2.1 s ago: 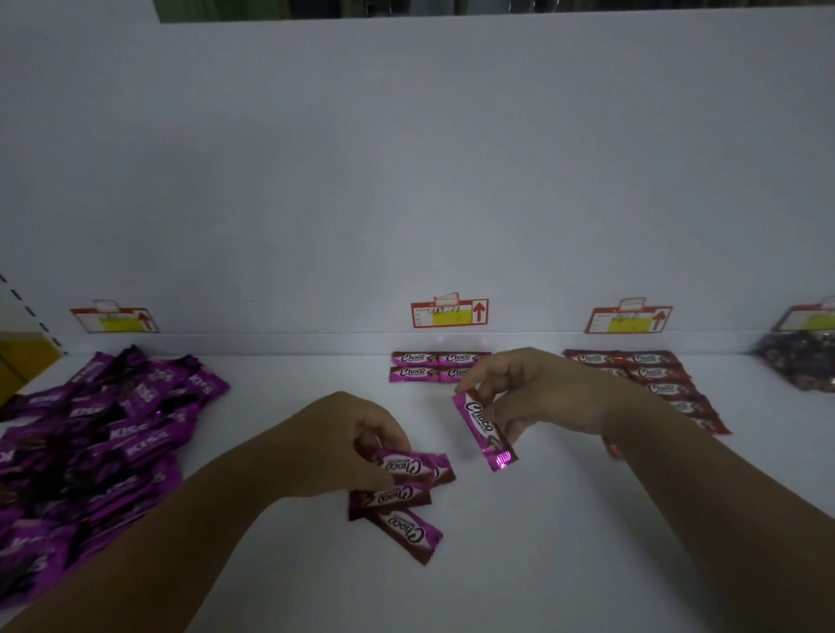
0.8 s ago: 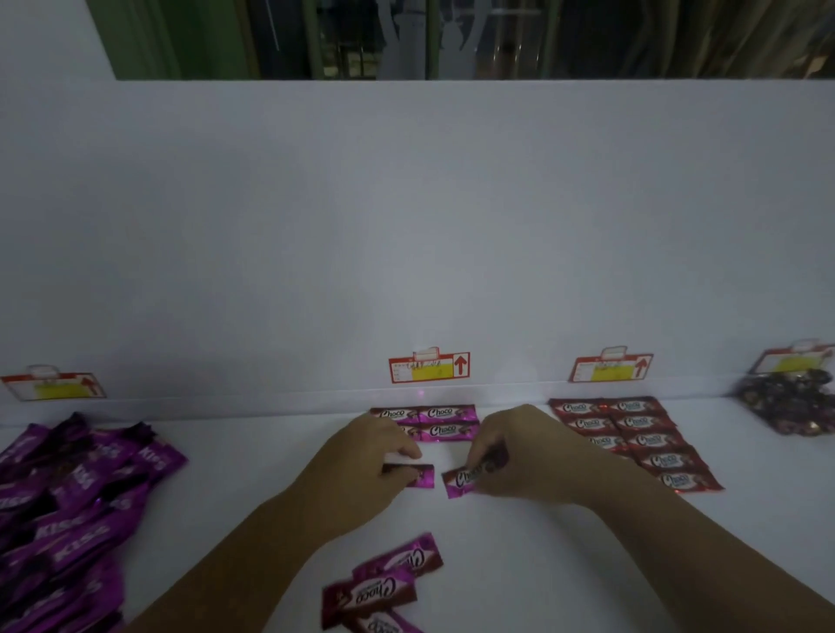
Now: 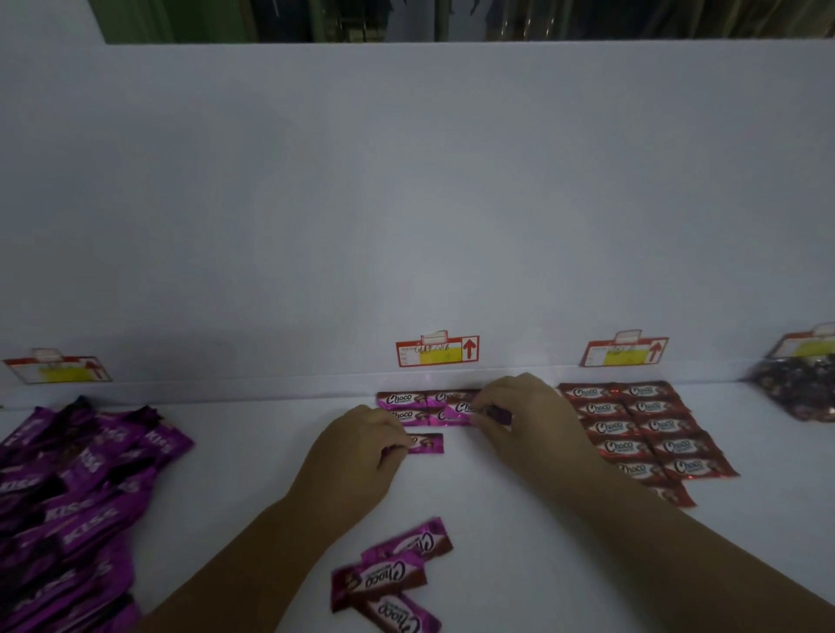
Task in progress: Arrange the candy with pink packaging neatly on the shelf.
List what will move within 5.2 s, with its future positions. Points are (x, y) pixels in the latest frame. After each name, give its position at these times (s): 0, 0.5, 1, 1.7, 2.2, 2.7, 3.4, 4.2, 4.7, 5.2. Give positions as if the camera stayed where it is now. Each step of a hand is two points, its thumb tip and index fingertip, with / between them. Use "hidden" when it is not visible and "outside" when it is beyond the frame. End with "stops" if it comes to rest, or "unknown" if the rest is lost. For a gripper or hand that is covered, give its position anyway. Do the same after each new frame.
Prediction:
pink Choco candy bar: (475, 414) (464, 431) stops
pink Choco candy bar: (410, 543) (410, 543) (410, 543) (409, 538) (363, 471) (355, 469) (414, 480) (415, 462) (405, 458) (405, 458)
pink Choco candy bar: (378, 578) (378, 578) (378, 578) (378, 578) (378, 578) (429, 502) (481, 483) (471, 442) (463, 457) (459, 457)
left hand: (408, 436)/(418, 427) (411, 430)/(417, 424) (405, 431)/(413, 426) (412, 489)/(418, 477) (356, 485)/(369, 463) (334, 482)/(348, 461) (426, 466)/(431, 453) (420, 452)/(425, 433) (418, 451)/(420, 431) (420, 450)/(421, 426)
right hand: (472, 415)/(470, 406) (464, 442)/(462, 430) (464, 446)/(457, 438) (427, 549)/(427, 532) (388, 540)/(377, 505) (426, 511)/(414, 490) (478, 480)/(484, 482) (470, 451)/(463, 440) (469, 469)/(463, 465) (430, 518)/(450, 518)

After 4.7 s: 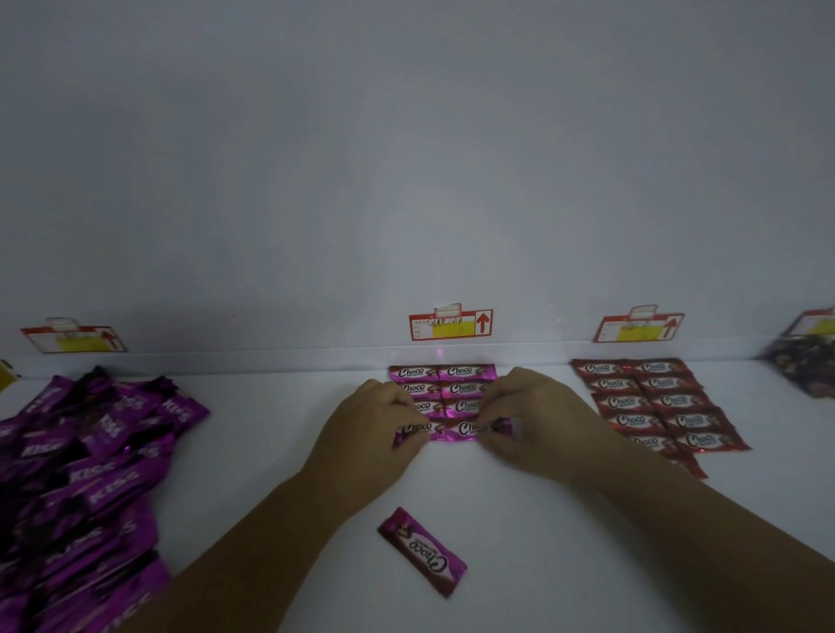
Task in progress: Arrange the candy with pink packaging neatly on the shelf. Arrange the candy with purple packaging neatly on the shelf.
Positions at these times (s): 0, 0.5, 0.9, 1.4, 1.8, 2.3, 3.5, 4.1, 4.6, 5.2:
pink Choco candy bar: (423, 551) (423, 551) (420, 534) (406, 522) (428, 482) (427, 461) (424, 455) stops
large bunch of purple KISS candies: (76, 542) (76, 542) (76, 542) (76, 542) (76, 542) (76, 542) (76, 542) outside outside outside
left hand: (431, 422)/(433, 403) (433, 420)/(435, 398) (402, 449)/(379, 465) (410, 485)/(417, 486) (420, 461)/(411, 450) (412, 441)/(387, 453) outside outside/(38, 529) outside/(249, 578) outside/(176, 528)
right hand: (482, 440)/(476, 436) (446, 483)/(464, 485) (414, 543)/(463, 534) (423, 498)/(422, 490) (453, 465)/(458, 472) (454, 469)/(449, 473) outside/(30, 553) outside/(32, 542) outside/(247, 587) (230, 561)/(240, 502)

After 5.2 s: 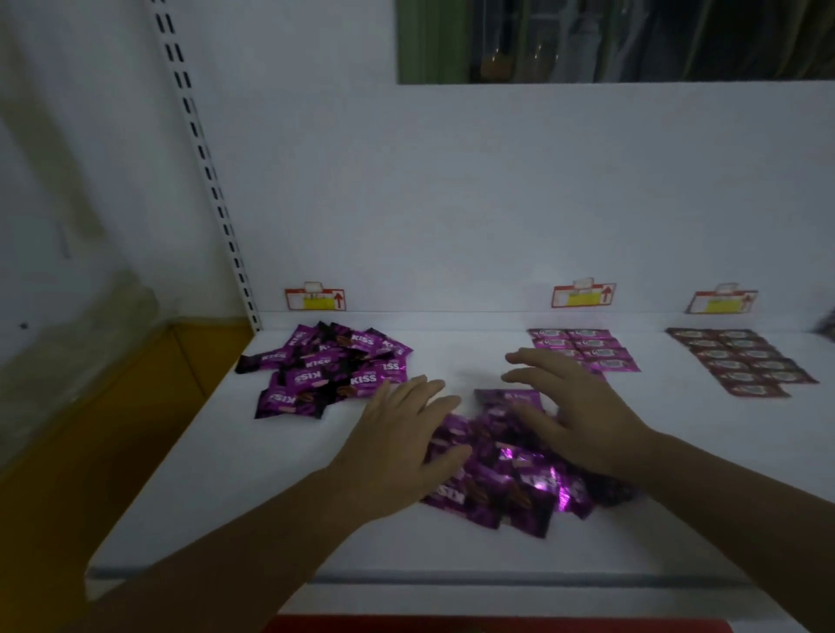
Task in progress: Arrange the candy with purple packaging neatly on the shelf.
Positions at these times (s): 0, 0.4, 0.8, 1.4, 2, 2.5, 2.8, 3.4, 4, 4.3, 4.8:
large bunch of purple KISS candies: (511, 463) (429, 379) stops
bunch of purple KISS candies: (303, 375) (307, 375) (324, 388) (351, 446) (347, 436) stops
small bunch of purple KISS candies: (374, 359) (368, 367) (427, 382) (460, 400) stops
purple KISS candy packet: hidden hidden (349, 337) (349, 337) (349, 337) (351, 338) (352, 338) (308, 323) (289, 333) (291, 329) (288, 325)
purple KISS candy packet: hidden hidden (284, 327) (284, 327) (317, 341) (326, 325) (382, 300) (358, 299) (348, 328) stops
purple KISS candy packet: hidden hidden hidden (369, 348) (394, 362) stops
left hand: (468, 441)/(461, 389) (341, 371)/(342, 330) (343, 393)/(349, 348) (375, 495)/(400, 420) (332, 346)/(326, 334) (329, 328)/(331, 318) (346, 336)/(338, 317) (303, 333)/(299, 324) (283, 330)/(274, 323) (281, 326)/(275, 318) (319, 357)/(310, 325)
right hand: (510, 400)/(498, 376) (342, 363)/(340, 324) (406, 371)/(398, 348) (380, 364)/(367, 339) (375, 342)/(376, 337) (329, 320)/(333, 324) (385, 293)/(378, 301) (367, 322)/(352, 306) (366, 343)/(366, 331) (352, 343)/(357, 340) (355, 338)/(360, 340)

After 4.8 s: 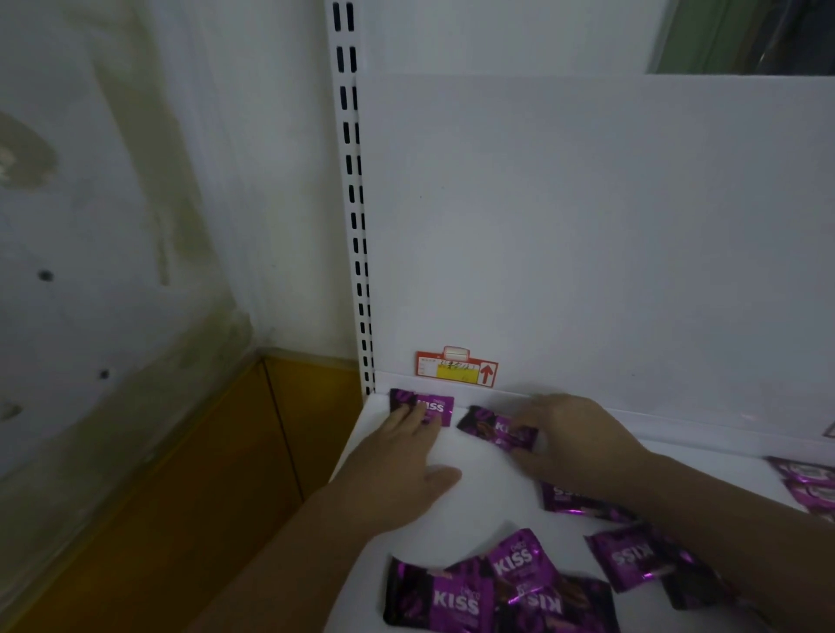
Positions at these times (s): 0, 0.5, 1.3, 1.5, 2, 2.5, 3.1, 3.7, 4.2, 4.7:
purple KISS candy packet: (497, 429) (467, 418) stops
purple KISS candy packet: (581, 502) (581, 502) (585, 496) (593, 496) (595, 520) (540, 439) (434, 388) (463, 405) (538, 416) (588, 429)
purple KISS candy packet: hidden hidden (665, 487) (665, 487) (686, 515) (672, 439) (571, 416) (517, 428) hidden hidden
left hand: (457, 458)/(440, 399) (445, 438)/(437, 395) (560, 499)/(574, 472) (608, 521)/(602, 454) (591, 541)/(603, 499) (540, 444)/(532, 414) (433, 385)/(424, 368) (443, 405)/(442, 390) (498, 412)/(506, 405) (510, 428)/(511, 420)
right hand: (511, 440)/(514, 440) (484, 433)/(479, 425) (660, 425)/(644, 424) (693, 470)/(673, 454) (690, 537)/(673, 490) (668, 463)/(657, 404) (566, 438)/(584, 417) (518, 443)/(523, 428) (538, 431)/(533, 410) (569, 421)/(575, 411)

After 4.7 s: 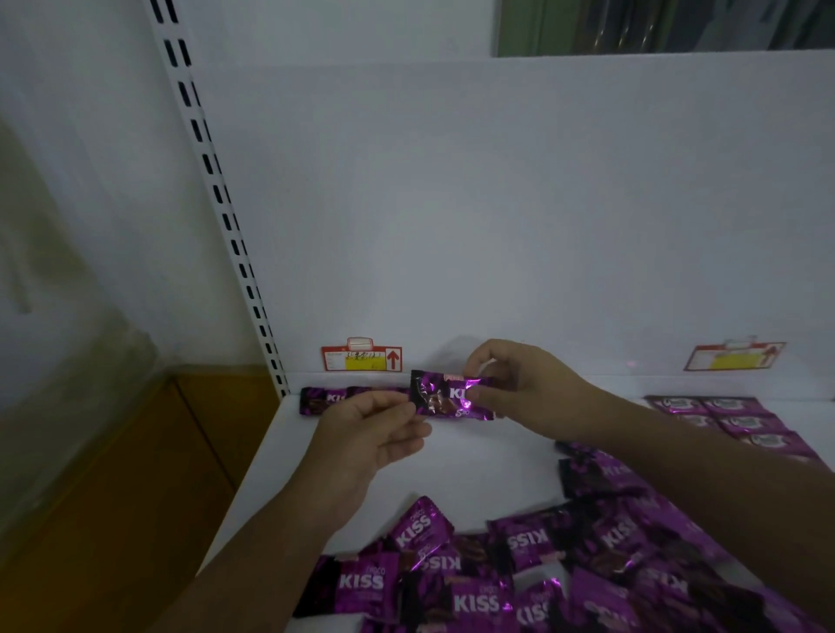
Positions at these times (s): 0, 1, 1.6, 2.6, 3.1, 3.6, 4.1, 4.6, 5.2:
purple KISS candy packet: (453, 395) (481, 405) stops
purple KISS candy packet: hidden hidden (601, 476) (591, 431) (473, 419) (332, 447) (316, 436) stops
purple KISS candy packet: hidden hidden (592, 447) (633, 472) (592, 445) (443, 438) (394, 469) (388, 459) (369, 430)
left hand: (411, 407)/(413, 399) (450, 450)/(450, 414) (503, 580)/(521, 500) (598, 449)/(606, 401) (476, 432)/(475, 383) (338, 455)/(339, 427) (320, 436)/(327, 412) (318, 434)/(333, 412) (312, 432)/(329, 413)
right hand: (463, 392)/(467, 382) (488, 408)/(484, 400) (618, 474)/(592, 444) (621, 414)/(611, 403) (606, 458)/(605, 435) (461, 410)/(460, 436) (403, 474)/(400, 451) (390, 472)/(407, 455) (374, 435)/(378, 421)

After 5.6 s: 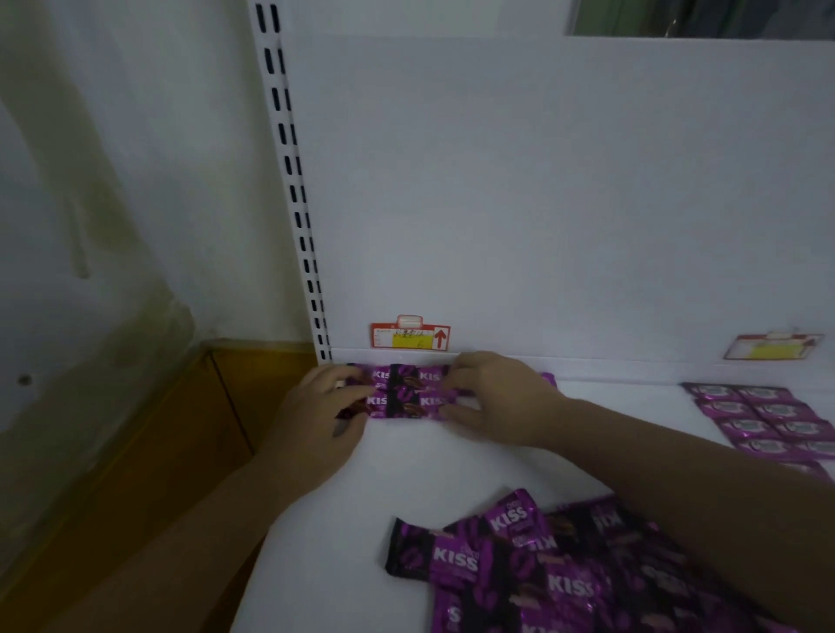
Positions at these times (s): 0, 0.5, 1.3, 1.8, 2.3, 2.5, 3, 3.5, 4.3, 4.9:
purple KISS candy packet: (423, 403) (443, 410) stops
purple KISS candy packet: hidden hidden (673, 473) (614, 400) (501, 402) (448, 362) (476, 402) (472, 404) (473, 406) hidden
purple KISS candy packet: hidden (673, 487) (708, 464) (714, 406) (607, 397) (576, 416) (560, 438) (538, 406) (533, 410) hidden
left hand: (362, 411)/(373, 387) (550, 459)/(573, 454) (684, 502)/(665, 471) (626, 403)/(645, 366) (507, 426)/(525, 376) (459, 383)/(458, 339) (487, 413)/(483, 382) (484, 412)/(482, 382) (479, 404)/(483, 383) (607, 440)/(624, 431)
right hand: (440, 406)/(438, 394) (659, 432)/(645, 426) (698, 454)/(718, 458) (727, 431)/(726, 417) (612, 409)/(614, 394) (585, 415)/(586, 406) (568, 452)/(554, 416) (540, 419)/(534, 391) (538, 420)/(532, 398) (699, 437)/(685, 424)

